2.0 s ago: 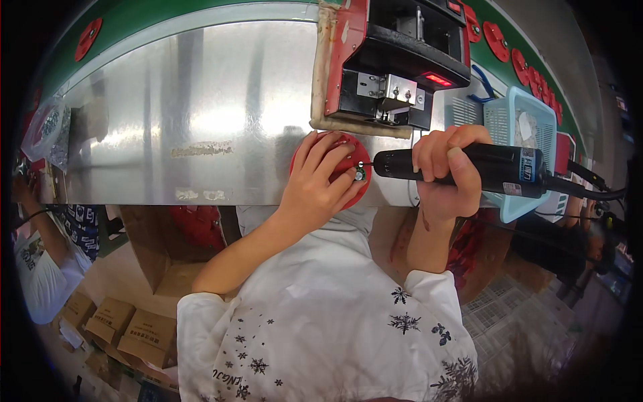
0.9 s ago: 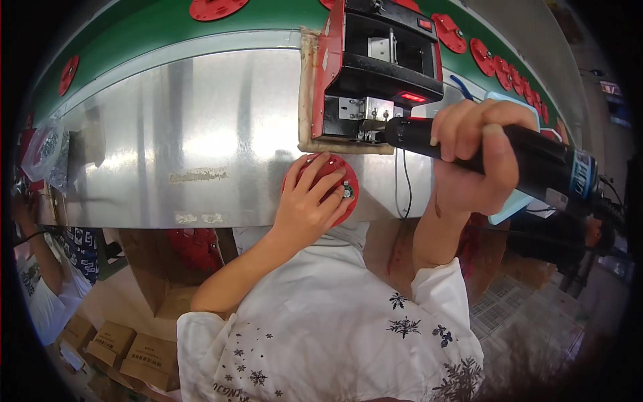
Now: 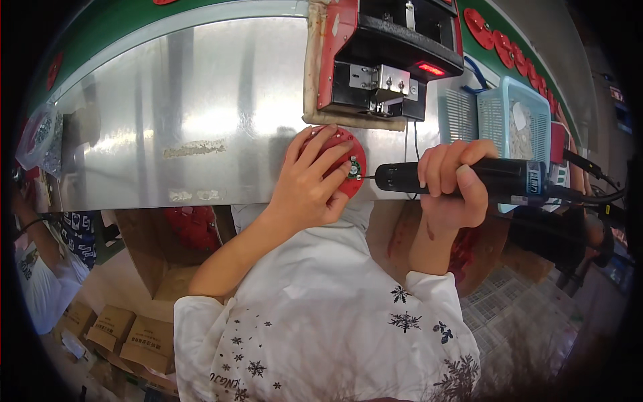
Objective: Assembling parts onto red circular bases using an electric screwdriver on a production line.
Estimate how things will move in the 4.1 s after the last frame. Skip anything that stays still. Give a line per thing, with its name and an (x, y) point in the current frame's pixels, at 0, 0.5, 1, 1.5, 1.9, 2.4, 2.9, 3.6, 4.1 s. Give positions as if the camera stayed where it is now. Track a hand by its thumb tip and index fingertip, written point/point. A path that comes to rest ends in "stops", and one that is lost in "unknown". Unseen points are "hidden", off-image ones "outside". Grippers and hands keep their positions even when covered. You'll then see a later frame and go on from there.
black electric screwdriver: (464, 178) (455, 176) (454, 175) (436, 217) (432, 228) (451, 218) (464, 209) (534, 149) (520, 85)
red circular base: (328, 165) (329, 164) (329, 164) (326, 165) (324, 165) (180, 241) hidden hidden hidden
red circular base: hidden hidden hidden hidden hidden outside outside (245, 71) (309, 169)
left hand: (335, 186)/(343, 168) (334, 186)/(342, 169) (336, 186)/(343, 168) (337, 188)/(345, 169) (341, 199)/(345, 168) (212, 240)/(185, 230) outside (216, 81)/(221, 47) (299, 170)/(308, 141)
right hand: (468, 172)/(467, 156) (462, 169)/(460, 155) (459, 167)/(457, 154) (399, 209)/(415, 200) (381, 225)/(399, 207) (461, 279)/(449, 194) (447, 212)/(451, 186) (547, 150)/(546, 115) (480, 75)/(476, 59)

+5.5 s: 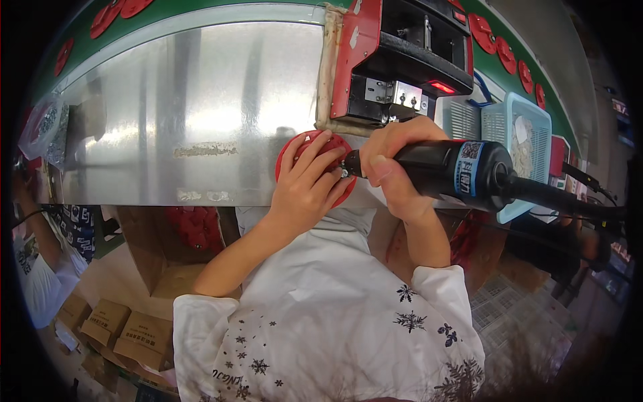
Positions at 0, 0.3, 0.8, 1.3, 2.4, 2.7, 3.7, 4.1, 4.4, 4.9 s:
black electric screwdriver: (432, 169) (459, 191) (521, 143) (503, 94) (430, 206) (434, 206) (470, 201) (479, 225) (494, 205) (522, 149)
red circular base: hidden hidden hidden hidden hidden hidden outside outside outside (312, 174)
left hand: (344, 181)/(335, 174) (341, 180)/(334, 175) (342, 179)/(335, 175) (340, 181)/(335, 177) (333, 185)/(335, 174) (337, 203)/(338, 174) (242, 118)/(230, 96) outside outside (272, 169)/(279, 138)
right hand: (368, 155)/(388, 145) (424, 191)/(439, 162) (503, 119)/(510, 95) (486, 79)/(477, 68) (383, 195)/(401, 185) (387, 196)/(402, 189) (474, 204)/(467, 181) (482, 222)/(479, 209) (500, 211)/(496, 192) (492, 116)/(499, 108)

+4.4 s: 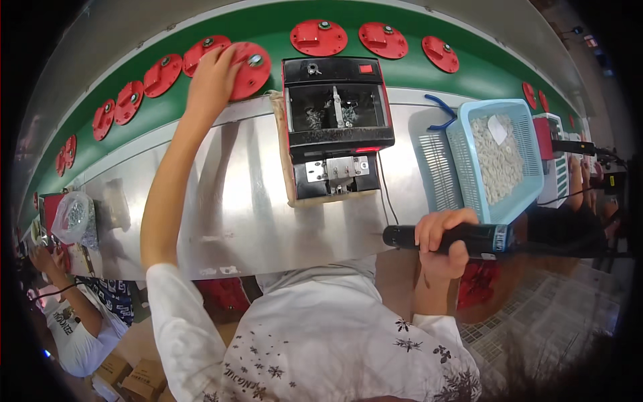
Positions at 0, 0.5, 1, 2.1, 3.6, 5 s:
black electric screwdriver: (450, 238) (433, 192) (380, 118) (380, 219) (393, 216) (365, 269)
red circular base: (242, 71) (258, 262) (282, 266) (283, 253) stops
left hand: (239, 65)/(236, 47) (264, 244)/(261, 221) (315, 253)/(311, 232) (325, 252)/(317, 243) (324, 249)/(318, 241) (312, 263)/(316, 243)
right hand: (455, 243)/(452, 224) (387, 175)/(397, 162) (335, 146)/(335, 132) (367, 205)/(367, 199) (345, 216)/(347, 192) (330, 266)/(347, 254)

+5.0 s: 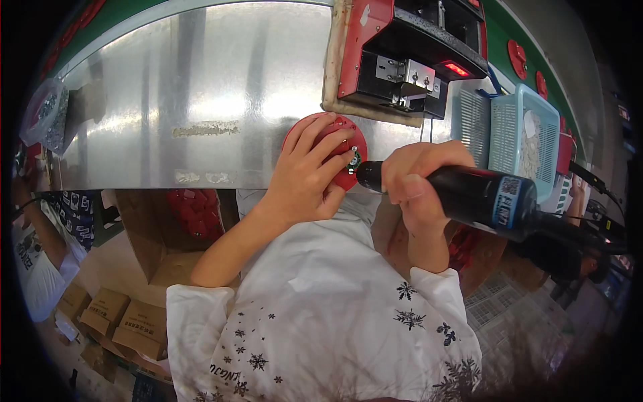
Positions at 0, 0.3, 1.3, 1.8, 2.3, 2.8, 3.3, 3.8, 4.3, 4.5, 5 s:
black electric screwdriver: (449, 191) (449, 196) (475, 192) (495, 217) (550, 142) (541, 77) (480, 160) (468, 161) (459, 177) (460, 181) (548, 125)
red circular base: outside outside outside outside (291, 98) (335, 160) stops
left hand: (333, 181)/(346, 157) (345, 189)/(351, 157) (184, 166)/(163, 150) outside (246, 119)/(247, 84) (333, 169)/(344, 141) (358, 171)/(356, 159) stops
right hand: (407, 177)/(423, 169) (399, 180)/(416, 172) (438, 205)/(453, 166) (488, 218)/(489, 199) (544, 126)/(541, 107) (509, 50)/(503, 49) (479, 149)/(474, 133) (434, 142)/(443, 138) (406, 153)/(423, 148) (413, 166)/(429, 152) (553, 106)/(551, 90)

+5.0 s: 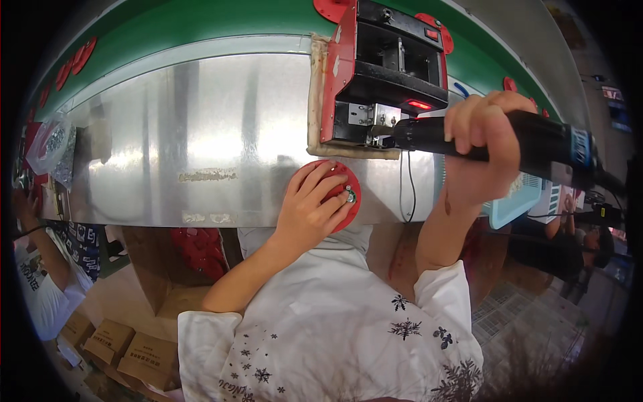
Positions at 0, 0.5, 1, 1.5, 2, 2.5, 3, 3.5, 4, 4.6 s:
black electric screwdriver: (494, 141) (486, 122) (485, 123) (445, 196) (438, 208) (422, 227) (407, 242) (446, 220) (463, 233) (497, 160)
red circular base: (323, 197) (325, 194) (323, 195) (323, 196) (325, 196) (324, 199) (308, 215) (171, 270) hidden hidden
red circular base: (435, 32) (435, 32) (435, 32) (435, 32) (435, 32) (435, 32) (435, 32) (435, 32) outside (283, 192)
left hand: (346, 203)/(345, 197) (345, 204)/(343, 196) (345, 203)/(342, 197) (329, 216)/(342, 196) (328, 216)/(342, 195) (336, 218)/(341, 199) (326, 229)/(326, 204) (200, 239)/(174, 229) outside (261, 192)/(267, 161)
right hand: (498, 122)/(495, 107) (435, 97)/(444, 82) (469, 129)/(470, 116) (453, 184)/(448, 176) (435, 198)/(435, 193) (384, 217)/(400, 213) (368, 242)/(384, 228) (454, 232)/(441, 197) (456, 234)/(457, 213) (470, 133)/(475, 119)

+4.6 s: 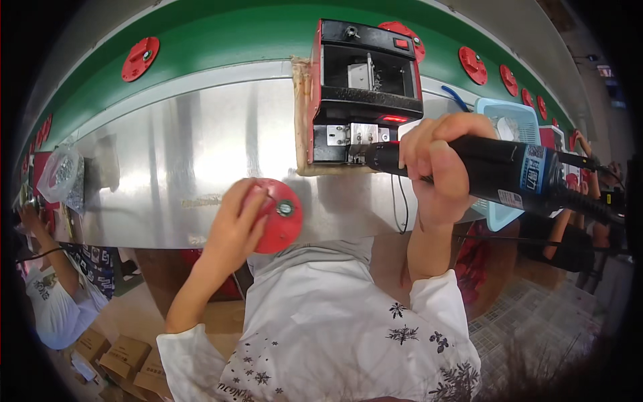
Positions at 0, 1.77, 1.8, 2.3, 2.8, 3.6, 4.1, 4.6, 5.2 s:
black electric screwdriver: (467, 166) (401, 207) (401, 208) (401, 211) (479, 179) (450, 138) (416, 220) (413, 209) (390, 258)
red circular base: (267, 215) (307, 213) stops
left hand: (259, 212)/(261, 184) (339, 220)/(332, 212) (339, 220)/(332, 212) (339, 219)/(333, 211) (339, 219)/(337, 211) (329, 227)/(331, 215) (321, 229)/(333, 210) (326, 230)/(332, 213) (326, 232)/(331, 215)
right hand: (436, 143)/(442, 126) (351, 201)/(369, 194) (352, 202)/(370, 195) (351, 203)/(367, 197) (511, 185)/(500, 150) (448, 116)/(428, 106) (413, 215)/(412, 203) (413, 198)/(410, 191) (354, 259)/(372, 249)

